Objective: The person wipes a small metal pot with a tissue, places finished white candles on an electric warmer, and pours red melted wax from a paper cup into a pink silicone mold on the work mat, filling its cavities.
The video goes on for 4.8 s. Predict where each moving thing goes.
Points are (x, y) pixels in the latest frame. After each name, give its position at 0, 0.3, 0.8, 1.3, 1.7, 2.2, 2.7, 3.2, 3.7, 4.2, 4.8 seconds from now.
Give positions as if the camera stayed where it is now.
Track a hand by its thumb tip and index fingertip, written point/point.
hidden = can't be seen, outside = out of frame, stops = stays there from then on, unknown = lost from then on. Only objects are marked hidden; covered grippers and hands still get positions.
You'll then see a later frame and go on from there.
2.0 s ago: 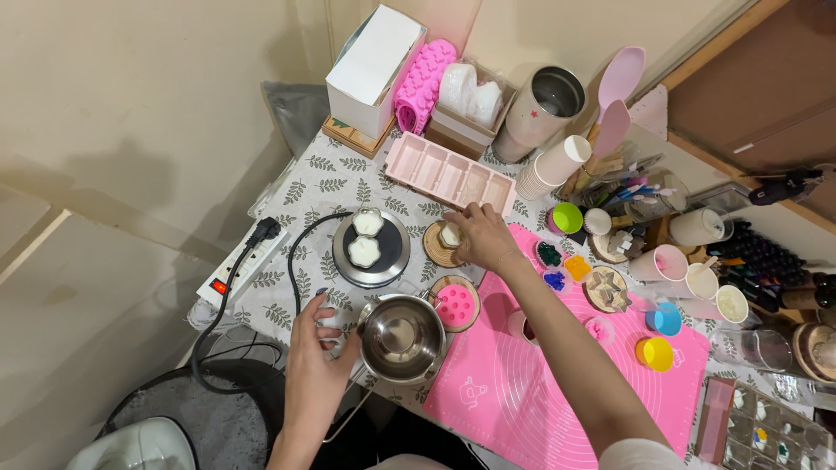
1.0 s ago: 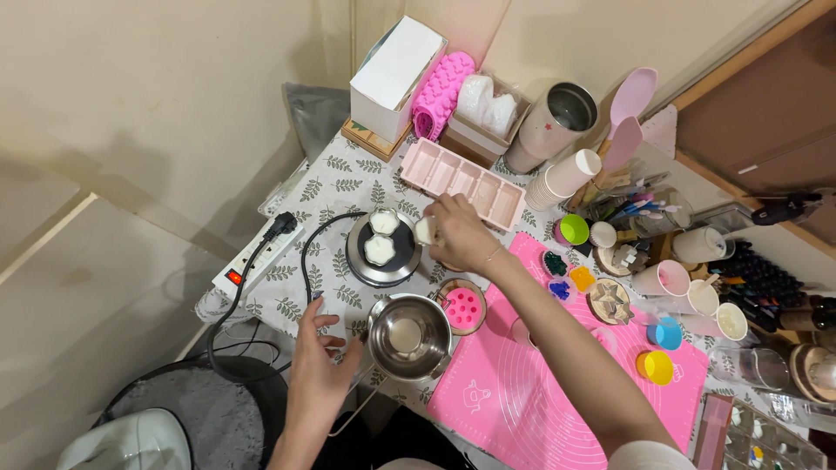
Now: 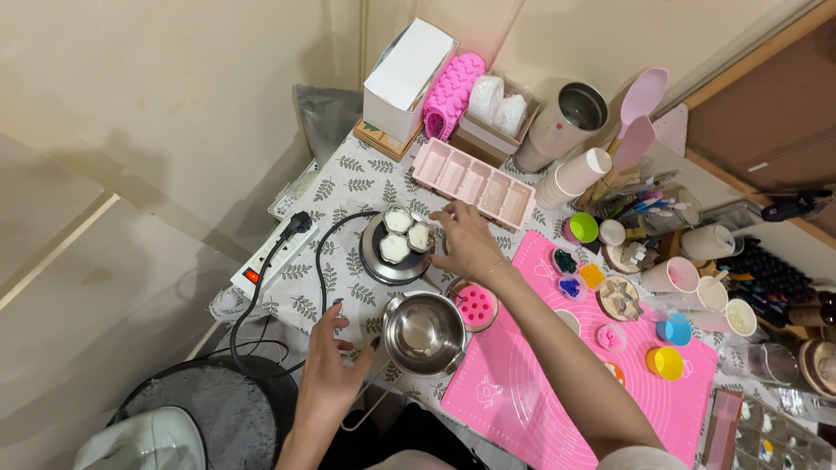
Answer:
small metal pot with wire handle: (423, 333) (423, 333) (430, 325) (512, 249) (483, 226) (505, 243) stops
round pink silicone mold: (475, 305) (475, 305) (475, 305) (475, 305) (478, 298) (540, 395) (557, 376) (556, 371) (549, 367) (551, 354) (554, 334)
round wood slice coaster: (473, 304) (473, 304) (473, 304) (473, 304) (474, 295) (537, 390) (554, 373) (555, 369) (548, 365) (553, 352) (554, 332)
paper cup of red wax: (566, 324) (566, 324) (566, 324) (566, 324) (566, 324) (566, 324) (566, 324) (566, 324) (563, 305) (604, 303) (621, 336)
left hand: (372, 346)/(336, 300) (376, 369)/(356, 330) (391, 380)/(381, 391) (450, 324)/(433, 339) (436, 306)/(424, 329) (474, 300)/(464, 315) (466, 335)/(444, 288) (541, 386)/(528, 344) (538, 395)/(530, 334) (549, 384)/(541, 313) (551, 370)/(527, 300)
right hand: (434, 260)/(433, 214) (496, 275)/(504, 248) (537, 388)/(540, 373) (462, 347)/(508, 321) (451, 311)/(504, 284) (506, 405)/(571, 389) (525, 390)/(582, 370) (556, 368)/(599, 331) (560, 331)/(572, 288) (593, 324)/(620, 285) (602, 345)/(642, 323)

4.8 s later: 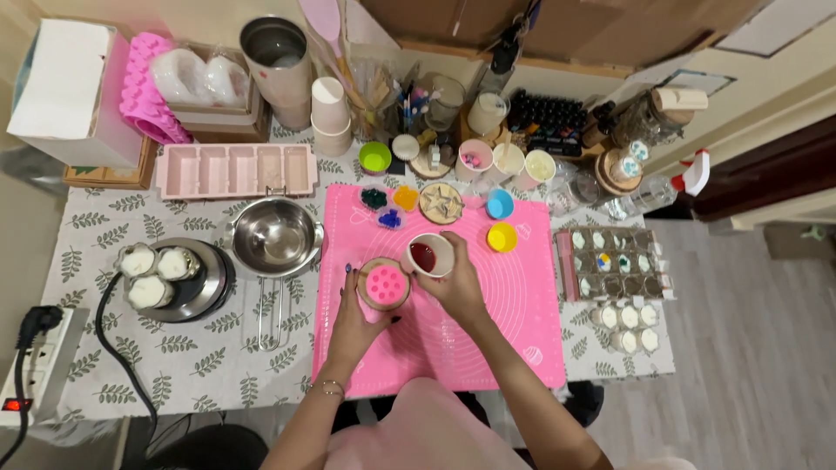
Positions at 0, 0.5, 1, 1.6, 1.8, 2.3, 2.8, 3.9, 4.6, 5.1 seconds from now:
paper cup of red wax: (430, 256) (433, 282) (428, 281) (418, 273) (416, 271) stops
left hand: (399, 318)/(349, 267) (395, 323)/(353, 277) (394, 298)/(347, 264) stops
right hand: (415, 275)/(440, 233) (421, 295)/(444, 265) (419, 296)/(436, 266) (414, 288)/(424, 257) (411, 287)/(422, 256) stops

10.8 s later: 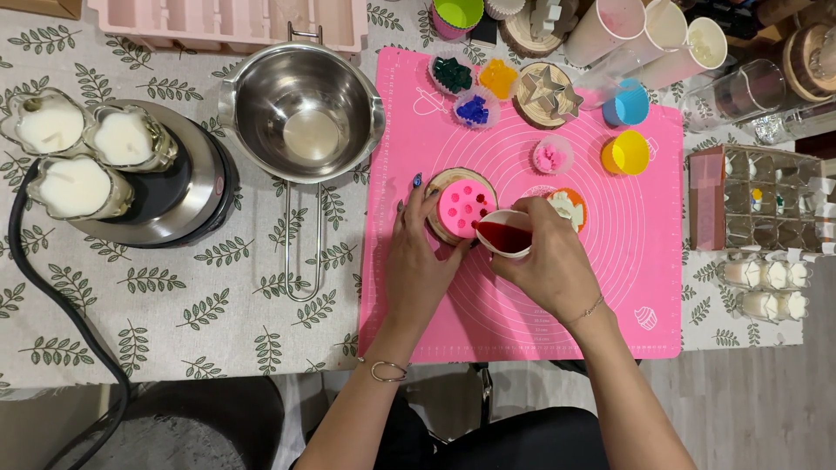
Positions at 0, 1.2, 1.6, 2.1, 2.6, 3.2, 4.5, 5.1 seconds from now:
paper cup of red wax: (506, 234) (536, 230) (545, 243) (537, 242) (523, 245) (517, 243) stops
left hand: (472, 240)/(418, 184) (474, 240)/(427, 181) (473, 242)/(428, 191) (465, 242)/(424, 188) (475, 249)/(420, 187) (468, 253)/(426, 202) (464, 251)/(417, 198) (463, 252)/(417, 198)
right hand: (490, 258)/(516, 210) (519, 250)/(551, 206) (528, 261)/(563, 218) (521, 260)/(554, 217) (510, 266)/(539, 220) (507, 266)/(530, 221) stops

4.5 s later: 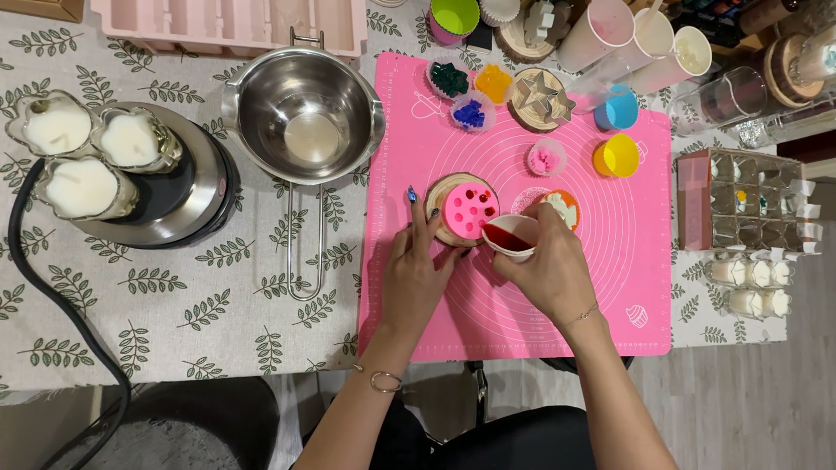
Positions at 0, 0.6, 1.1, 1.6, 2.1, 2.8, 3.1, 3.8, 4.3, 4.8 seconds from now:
paper cup of red wax: (511, 236) (510, 236) (510, 236) (513, 236) (530, 233) (510, 239) (510, 237) (508, 237) (508, 237) (533, 219)
left hand: (461, 250)/(415, 197) (460, 250)/(414, 198) (460, 250)/(414, 196) (464, 249)/(416, 194) (462, 248)/(411, 202) (472, 268)/(430, 206) (476, 272)/(422, 213) stops
right hand: (500, 259)/(527, 220) (500, 259)/(527, 219) (499, 259)/(526, 220) (501, 258)/(527, 219) (511, 251)/(546, 213) (495, 261)/(523, 222) (493, 257)/(526, 227) (488, 258)/(525, 223) (488, 257)/(525, 222) (516, 241)/(546, 203)

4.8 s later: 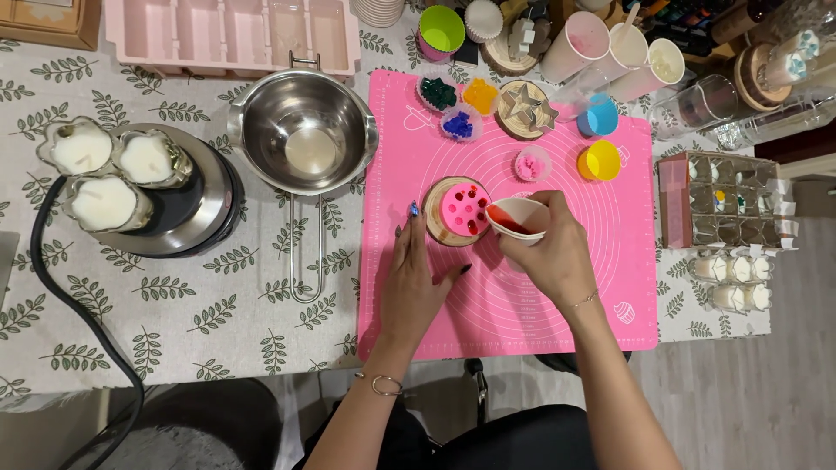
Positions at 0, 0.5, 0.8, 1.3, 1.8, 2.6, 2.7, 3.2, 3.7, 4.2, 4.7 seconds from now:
paper cup of red wax: (519, 218) (523, 215) (539, 226) (547, 245) (563, 252) (512, 222) (511, 220) (505, 213) (502, 213) stops
right hand: (503, 240)/(531, 203) (507, 235)/(536, 197) (519, 243)/(552, 207) (525, 258)/(560, 225) (538, 262)/(580, 236) (504, 244)/(526, 196) (502, 242)/(522, 195) (498, 239)/(516, 193) (494, 237)/(511, 193) (493, 239)/(509, 196) (491, 241)/(505, 198)

